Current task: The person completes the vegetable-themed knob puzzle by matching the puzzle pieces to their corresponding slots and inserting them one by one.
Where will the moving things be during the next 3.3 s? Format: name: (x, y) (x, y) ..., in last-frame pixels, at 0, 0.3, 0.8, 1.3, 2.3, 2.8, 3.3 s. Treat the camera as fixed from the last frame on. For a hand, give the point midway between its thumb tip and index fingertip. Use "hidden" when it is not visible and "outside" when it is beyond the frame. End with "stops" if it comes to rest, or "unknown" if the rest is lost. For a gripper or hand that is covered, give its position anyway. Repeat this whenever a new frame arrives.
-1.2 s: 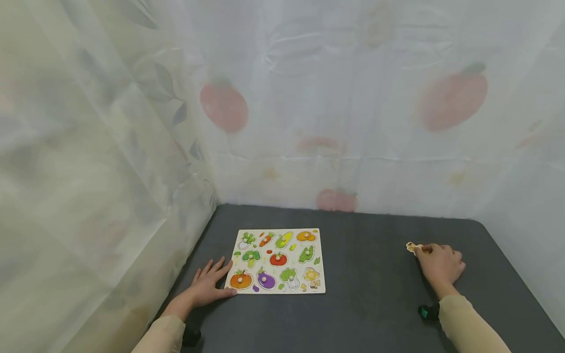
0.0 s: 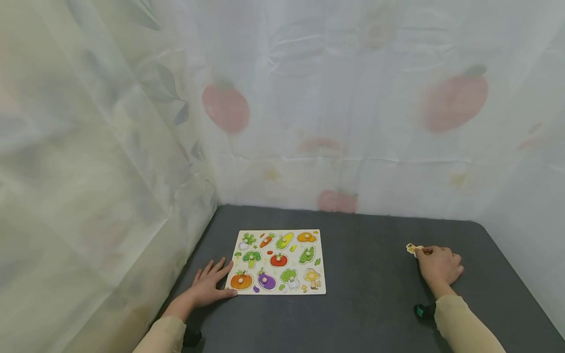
yellow mushroom puzzle piece: (413, 249) (404, 249) (390, 252) (388, 250) (318, 275) (313, 279) (311, 278)
right hand: (419, 253) (407, 250) (390, 252) (387, 252) (315, 275) (307, 280) (306, 280)

